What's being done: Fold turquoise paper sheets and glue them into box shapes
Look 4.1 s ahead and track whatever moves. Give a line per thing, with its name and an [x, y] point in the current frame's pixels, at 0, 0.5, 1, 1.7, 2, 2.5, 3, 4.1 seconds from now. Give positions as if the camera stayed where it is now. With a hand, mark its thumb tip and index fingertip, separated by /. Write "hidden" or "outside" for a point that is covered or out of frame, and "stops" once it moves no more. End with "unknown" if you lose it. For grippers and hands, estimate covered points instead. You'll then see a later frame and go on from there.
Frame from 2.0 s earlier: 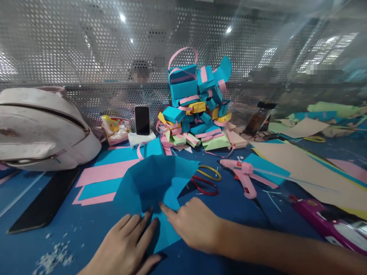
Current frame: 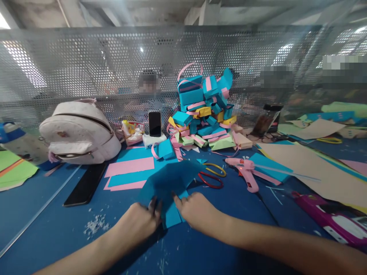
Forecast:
creased turquoise paper sheet: [168, 189] [167, 184] [169, 181] [170, 185] [169, 184] [163, 178] [165, 180] [169, 173]
left hand: [152, 214]/[159, 209] [158, 217]/[161, 193] [167, 219]/[165, 190] [161, 210]/[162, 194] [151, 204]/[160, 198] [150, 200]/[151, 195] [157, 199]/[160, 198] [157, 184]/[147, 163]
right hand: [187, 209]/[173, 193] [186, 209]/[171, 192] [185, 207]/[171, 191] [185, 205]/[172, 190] [181, 202]/[171, 190] [177, 213]/[171, 192] [183, 199]/[173, 192] [179, 180]/[180, 181]

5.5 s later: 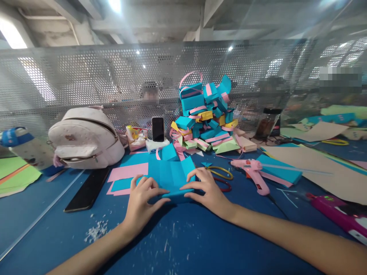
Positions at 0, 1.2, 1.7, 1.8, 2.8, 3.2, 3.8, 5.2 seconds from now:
left hand: [169, 197]/[169, 192] [170, 197]/[174, 192] [172, 199]/[171, 193] [171, 198]/[171, 193] [172, 200]/[171, 197] [176, 200]/[178, 196] [181, 197]/[177, 199] [171, 206]/[169, 213]
right hand: [185, 194]/[181, 190] [187, 193]/[186, 189] [186, 195]/[186, 192] [186, 196]/[185, 192] [186, 194]/[191, 198] [187, 195]/[190, 197] [187, 195]/[192, 197] [185, 205]/[188, 206]

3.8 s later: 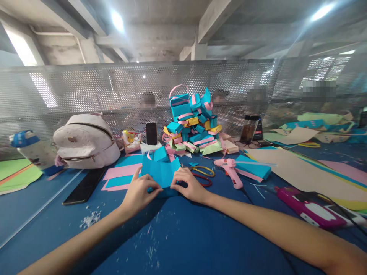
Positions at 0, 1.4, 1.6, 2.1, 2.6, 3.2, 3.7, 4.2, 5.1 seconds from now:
creased turquoise paper sheet: [161, 175] [159, 175] [158, 175] [157, 174] [157, 179] [159, 177] [159, 179] [157, 181] [154, 183]
left hand: [164, 189]/[162, 191] [156, 198]/[155, 203] [151, 197]/[152, 204] [157, 198]/[158, 194] [150, 201]/[151, 193] [157, 200]/[154, 191] [150, 201]/[152, 189] [144, 201]/[149, 190] unknown
right hand: [168, 186]/[174, 189] [169, 197]/[171, 197] [170, 194]/[173, 197] [167, 198]/[168, 192] [171, 197]/[173, 188] [163, 199]/[170, 185] [171, 199]/[175, 185] [178, 194]/[176, 189] [166, 206]/[166, 207]

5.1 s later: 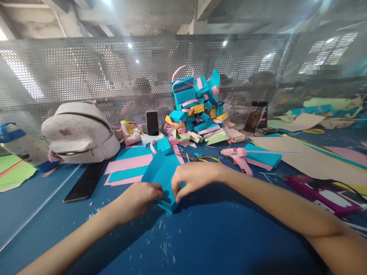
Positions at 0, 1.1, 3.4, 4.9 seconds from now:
creased turquoise paper sheet: [162, 177] [184, 188] [142, 154] [153, 151]
right hand: [177, 201]/[177, 202] [174, 164]/[170, 165] unknown

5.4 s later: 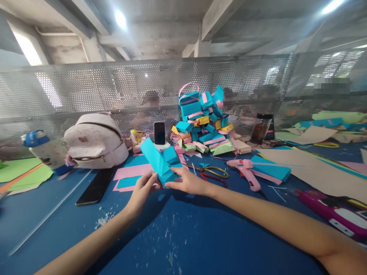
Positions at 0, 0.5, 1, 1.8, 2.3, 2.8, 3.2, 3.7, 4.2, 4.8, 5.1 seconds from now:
creased turquoise paper sheet: [157, 162] [156, 162] [157, 163] [155, 164] [158, 161] [164, 164] [162, 164] [167, 159] stops
left hand: [159, 173]/[162, 179] [160, 175]/[161, 185] [160, 175]/[158, 188] [161, 180]/[159, 188] [157, 171]/[158, 172] [161, 175]/[160, 180] [160, 175]/[163, 172] [157, 175]/[158, 160] [157, 177]/[154, 157] [157, 177]/[157, 161] [159, 179]/[161, 166]
right hand: [164, 185]/[160, 177] [164, 187]/[161, 168] [164, 188]/[163, 182] [163, 182]/[165, 188] [162, 195]/[161, 177] [166, 193]/[159, 191] [166, 189]/[160, 178] [168, 184]/[156, 180] [173, 182]/[158, 178] [172, 182]/[158, 178] [173, 182]/[162, 179]

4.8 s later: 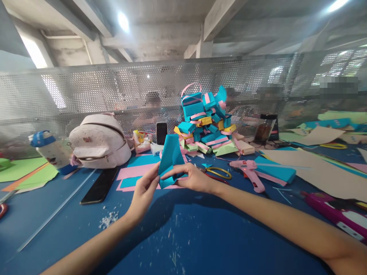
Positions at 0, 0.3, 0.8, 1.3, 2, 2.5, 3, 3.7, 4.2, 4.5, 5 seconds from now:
creased turquoise paper sheet: [171, 160] [172, 160] [171, 159] [170, 162] [174, 159] [176, 163] [176, 162] [175, 165] [170, 169] [175, 167] [172, 170]
left hand: [160, 176]/[160, 161] [163, 179]/[164, 166] [167, 181]/[165, 166] [167, 183]/[166, 167] [167, 181]/[171, 169] [162, 175]/[160, 161] [160, 176]/[160, 162] [165, 181]/[170, 169] [163, 179]/[166, 171] [164, 178]/[167, 175] [167, 180]/[170, 178]
right hand: [175, 182]/[162, 178] [176, 182]/[165, 179] [172, 183]/[167, 173] [169, 176]/[169, 168] [172, 167]/[171, 170] [171, 173]/[171, 177] [169, 175]/[169, 172] unknown

